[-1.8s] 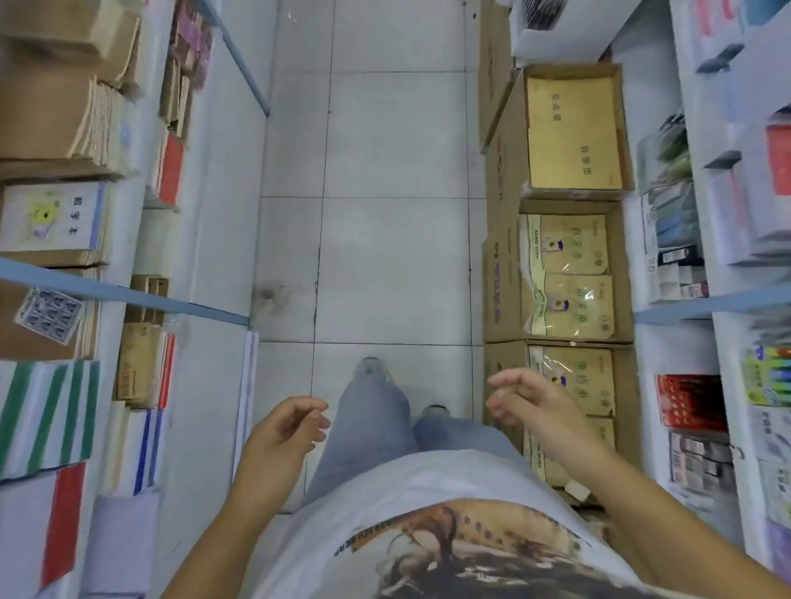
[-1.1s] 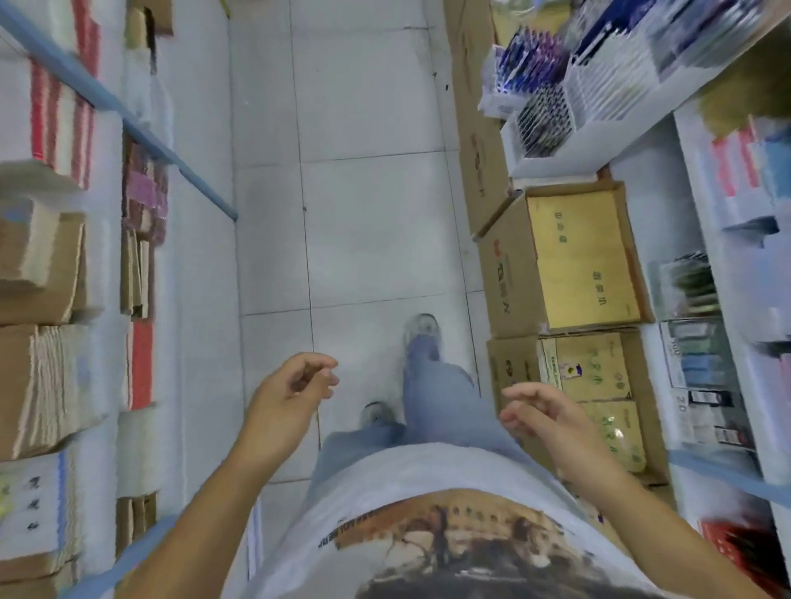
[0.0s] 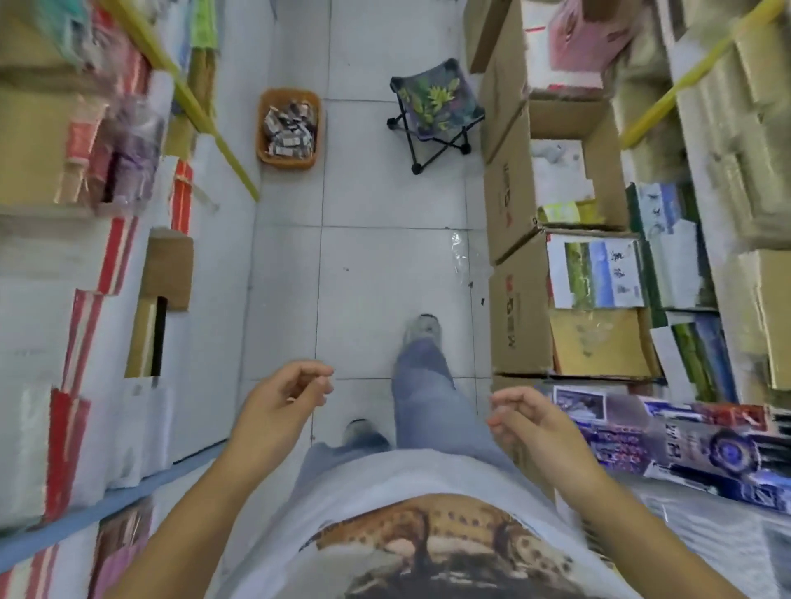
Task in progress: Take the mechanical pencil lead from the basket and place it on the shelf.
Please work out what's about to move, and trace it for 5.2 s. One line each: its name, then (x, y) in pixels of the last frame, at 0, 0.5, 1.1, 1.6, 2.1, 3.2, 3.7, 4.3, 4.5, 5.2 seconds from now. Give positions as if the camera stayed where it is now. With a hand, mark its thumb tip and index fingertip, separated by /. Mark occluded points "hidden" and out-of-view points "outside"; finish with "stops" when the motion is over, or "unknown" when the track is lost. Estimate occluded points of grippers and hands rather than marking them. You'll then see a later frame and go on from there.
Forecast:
clear pencil lead case: hidden hidden hidden hidden hidden hidden hidden hidden (283, 102) (270, 40)
clear pencil lead case: hidden hidden hidden hidden hidden hidden hidden hidden (267, 98) (249, 28)
left hand: (319, 378)/(330, 375) (324, 171)/(332, 165) outside outside outside (282, 96)/(282, 93) (295, 135)/(282, 149) (294, 138)/(295, 134) (282, 110)/(276, 108) (263, 43)/(253, 37)
right hand: (500, 413)/(490, 405) (475, 129)/(465, 125) outside outside outside (282, 62)/(276, 65) (304, 116)/(286, 119) (290, 121)/(283, 123) (279, 107)/(273, 106) (259, 39)/(260, 45)

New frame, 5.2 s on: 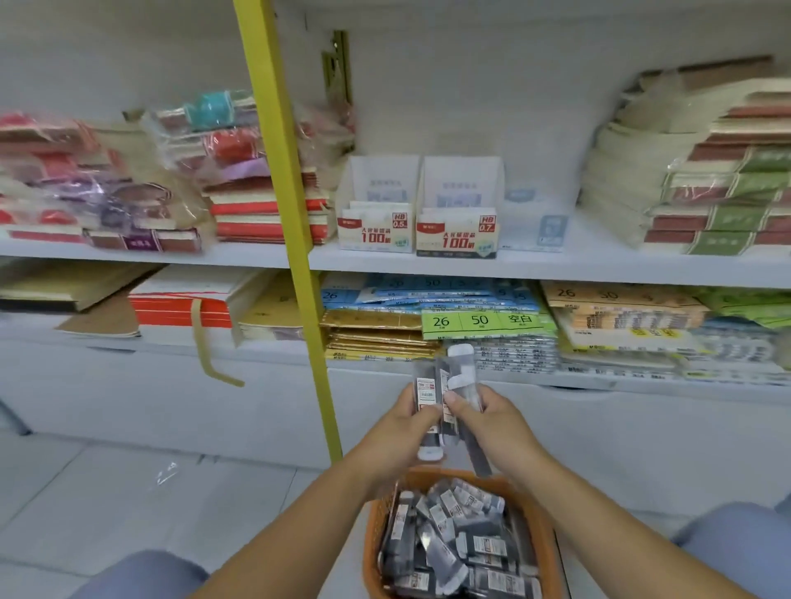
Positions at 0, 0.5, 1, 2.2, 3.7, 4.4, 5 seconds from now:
clear pencil lead case: (470, 422) (467, 342) (469, 305) (374, 132) (338, 170) (338, 170) hidden
clear pencil lead case: (462, 371) (438, 323) (422, 303) (350, 236) (353, 200) (357, 151) (347, 178)
clear pencil lead case: hidden (409, 304) (398, 278) (327, 221) (319, 219) (313, 217) (331, 214)
clear pencil lead case: (428, 408) (390, 309) (379, 283) (309, 228) (301, 227) (295, 224) (312, 220)
left hand: (442, 401)/(449, 382) (422, 316)/(416, 298) (416, 291)/(404, 273) (343, 231)/(326, 210) (338, 228)/(326, 209) (331, 225)/(318, 211) (343, 225)/(336, 211)
right hand: (445, 392)/(444, 400) (434, 315)/(432, 321) (450, 271)/(439, 283) (381, 121)/(388, 92) (360, 174)/(344, 165) (365, 130)/(354, 118) (332, 163)/(325, 154)

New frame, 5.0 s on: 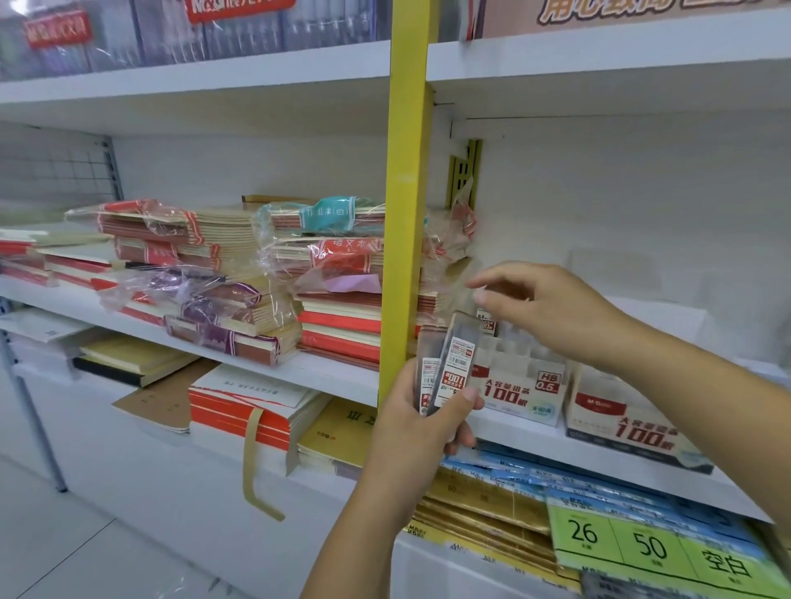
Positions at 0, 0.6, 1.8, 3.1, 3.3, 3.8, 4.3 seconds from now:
clear pencil lead case: (455, 363) (480, 373) (493, 292) (482, 316) (482, 316) (482, 316) hidden
clear pencil lead case: (429, 371) (387, 364) (415, 363) (474, 378) (498, 347) (500, 282) (485, 317)
clear pencil lead case: hidden hidden hidden (399, 351) (405, 350) (425, 353) (426, 354)
left hand: (471, 383)/(466, 366) (430, 372)/(425, 351) (426, 359)/(434, 339) (430, 358)/(427, 341) (425, 351)/(437, 346) (426, 355)/(443, 357) (428, 355)/(444, 344)
right hand: (469, 297)/(458, 282) (517, 368)/(512, 344) (486, 282)/(495, 243) (482, 370)/(473, 343) (486, 335)/(459, 281) (498, 270)/(507, 233) (488, 295)/(488, 279)

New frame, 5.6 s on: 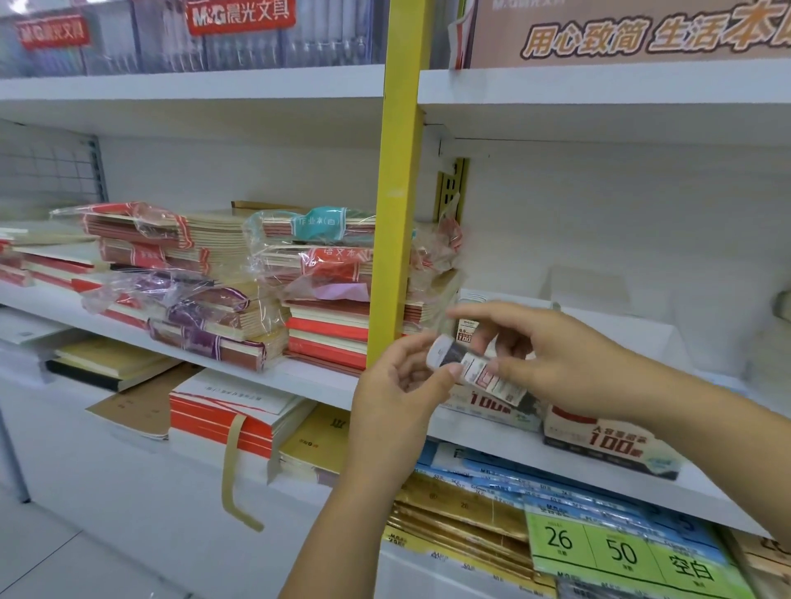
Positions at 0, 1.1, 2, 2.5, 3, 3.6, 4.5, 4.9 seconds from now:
clear pencil lead case: (482, 374) (468, 328) hidden hidden hidden hidden (470, 325) (470, 325)
clear pencil lead case: hidden hidden hidden hidden outside outside (556, 587) (577, 476)
clear pencil lead case: hidden hidden hidden hidden hidden hidden outside (537, 549)
clear pencil lead case: hidden hidden hidden hidden hidden hidden outside (506, 524)
clear pencil lead case: hidden hidden hidden hidden hidden hidden outside (483, 514)
clear pencil lead case: hidden hidden hidden hidden hidden hidden (473, 580) (464, 483)
left hand: (457, 363)/(446, 333) (465, 394)/(471, 341) outside outside outside outside outside (530, 551)/(520, 514)
right hand: (479, 357)/(438, 311) (475, 302)/(466, 292) outside outside outside outside outside (591, 482)/(573, 482)

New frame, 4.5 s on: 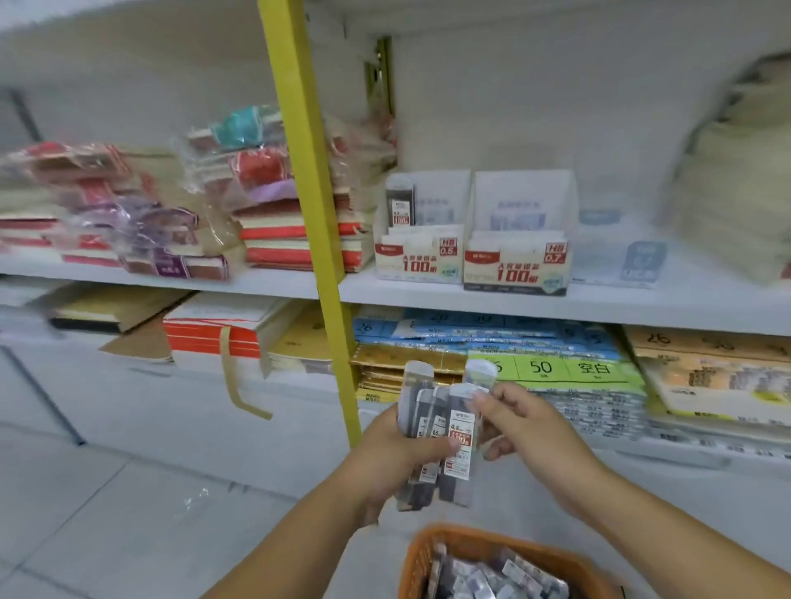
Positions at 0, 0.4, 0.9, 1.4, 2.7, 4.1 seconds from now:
clear pencil lead case: (478, 389) (489, 307) (485, 265) (431, 178) hidden (409, 198)
clear pencil lead case: (460, 442) (452, 358) (436, 307) (371, 256) (425, 182) (411, 151)
clear pencil lead case: (438, 432) (426, 340) (401, 295) (326, 235) (337, 233) (326, 235)
clear pencil lead case: (421, 422) (410, 342) (391, 302) (336, 261) (344, 259) (333, 260)
clear pencil lead case: (413, 393) (394, 323) (370, 283) (315, 251) (323, 247) (313, 248)
left hand: (458, 446)/(453, 417) (447, 361)/(439, 338) (432, 308)/(411, 284) (369, 258)/(346, 242) (374, 242)/(354, 229) (363, 245)/(346, 233)
right hand: (469, 399)/(477, 417) (487, 301)/(476, 305) (498, 242)/(498, 226) (428, 161)/(421, 140) (424, 154)/(430, 141) (409, 113)/(418, 104)

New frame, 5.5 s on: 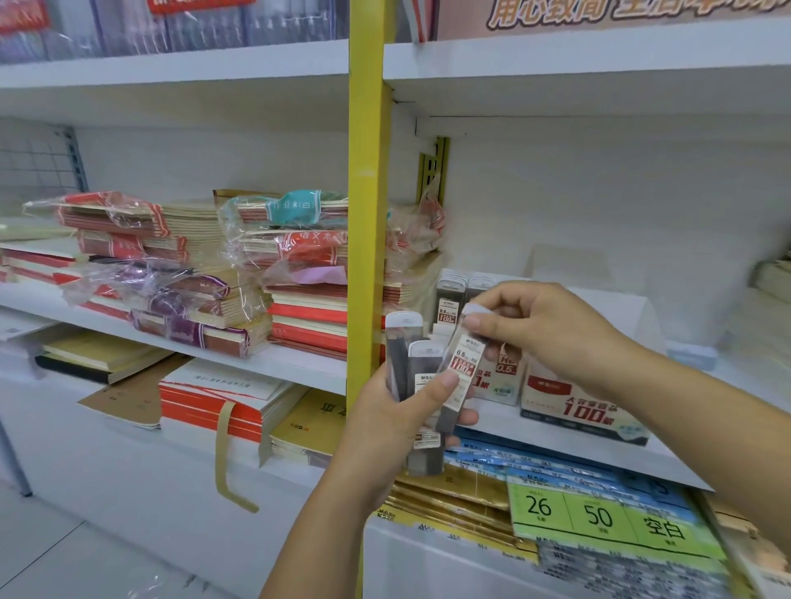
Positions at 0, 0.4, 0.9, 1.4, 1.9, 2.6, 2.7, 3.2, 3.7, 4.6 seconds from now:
clear pencil lead case: (461, 366) (496, 303) (479, 294) (477, 297) stops
clear pencil lead case: (425, 405) (425, 405) (410, 391) (419, 387) (467, 353) (507, 299) (508, 305) (502, 321) stops
clear pencil lead case: (402, 356) (402, 356) (385, 349) (386, 349) (417, 361) (417, 366) (421, 370) (436, 360) (463, 364) (511, 290)
clear pencil lead case: hidden hidden hidden hidden (432, 427) (419, 390) (417, 386) (409, 363) (432, 362) (420, 376)
left hand: (458, 370)/(449, 350) (449, 367)/(446, 358) (422, 358)/(425, 348) (434, 350)/(436, 342) (464, 371)/(456, 350) (427, 363)/(445, 369) (431, 363)/(443, 357) (449, 364)/(444, 346) (486, 386)/(465, 348) (425, 357)/(435, 343)
right hand: (462, 320)/(460, 324) (519, 267)/(513, 266) (482, 266)/(483, 255) (451, 308)/(436, 308) (487, 303)/(484, 297) (507, 273)/(513, 262) (503, 277)/(509, 270) (492, 285)/(484, 289) (495, 319)/(477, 313) (511, 261)/(512, 249)

